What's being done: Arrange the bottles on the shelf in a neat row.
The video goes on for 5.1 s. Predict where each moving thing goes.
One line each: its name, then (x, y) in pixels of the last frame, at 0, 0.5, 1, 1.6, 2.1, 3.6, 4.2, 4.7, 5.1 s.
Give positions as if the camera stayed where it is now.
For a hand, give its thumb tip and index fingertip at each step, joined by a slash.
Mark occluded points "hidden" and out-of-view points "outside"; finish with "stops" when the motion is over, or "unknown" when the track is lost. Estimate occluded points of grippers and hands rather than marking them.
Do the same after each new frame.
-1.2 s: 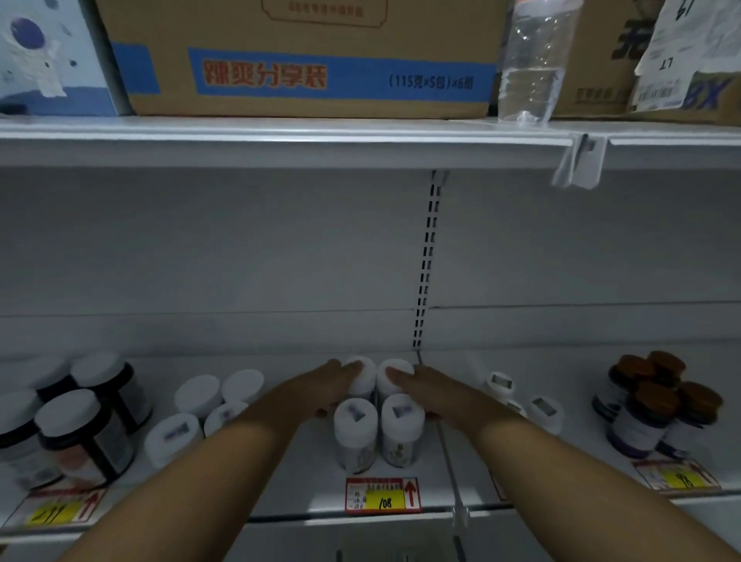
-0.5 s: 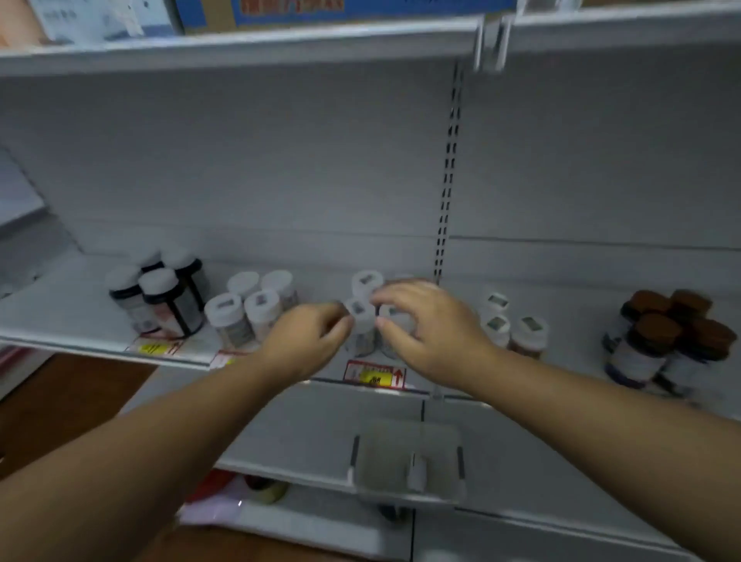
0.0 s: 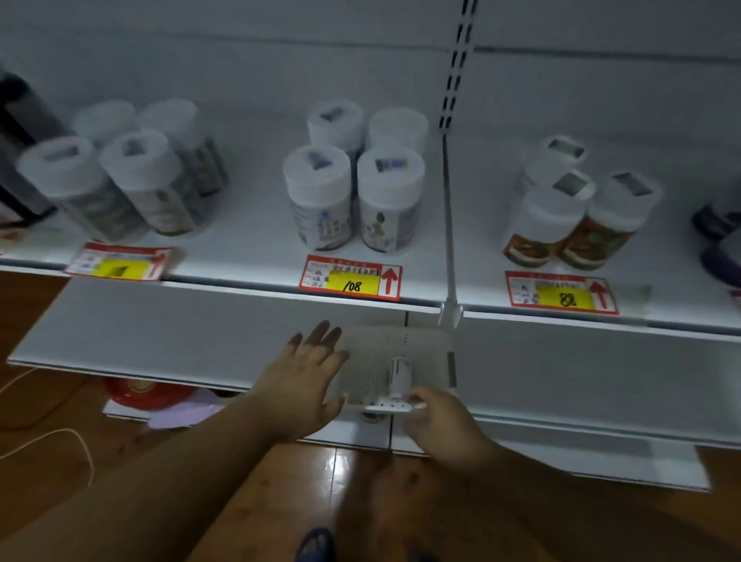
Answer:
small white bottle with orange label: (399, 377) (391, 376) (473, 426) (677, 123) (681, 152) (681, 152) (614, 155) (607, 160) (607, 160)
left hand: (351, 385)/(352, 335) (338, 403)/(343, 374) (496, 381)/(541, 372) (570, 104)/outside outside outside (577, 143)/(534, 144) (552, 141)/(528, 102) (303, 62)/(335, 5)
right hand: (404, 418)/(399, 392) (396, 391)/(388, 359) (474, 417)/(460, 371) (670, 99)/(661, 139) outside/(699, 47) outside (638, 144)/(608, 131) (724, 116)/(711, 88) (529, 60)/(498, 40)

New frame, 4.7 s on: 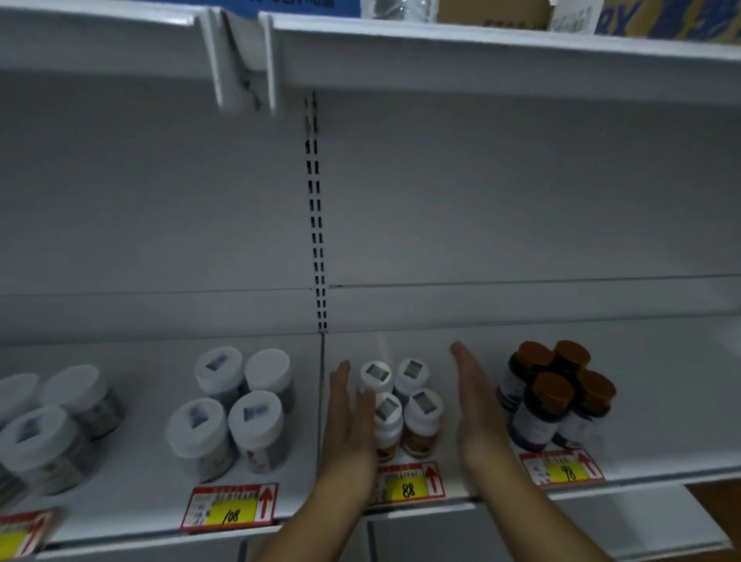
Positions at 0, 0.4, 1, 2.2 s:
bunch of four tall white bottles: (234, 410) (234, 410) (244, 413) (206, 417)
left hand: (366, 381)/(350, 351) (170, 398)/(190, 368) (200, 377)/(229, 368) (7, 415)/(14, 379)
right hand: (459, 357)/(455, 333) (304, 394)/(292, 373) (275, 370)/(268, 362) (67, 401)/(88, 366)

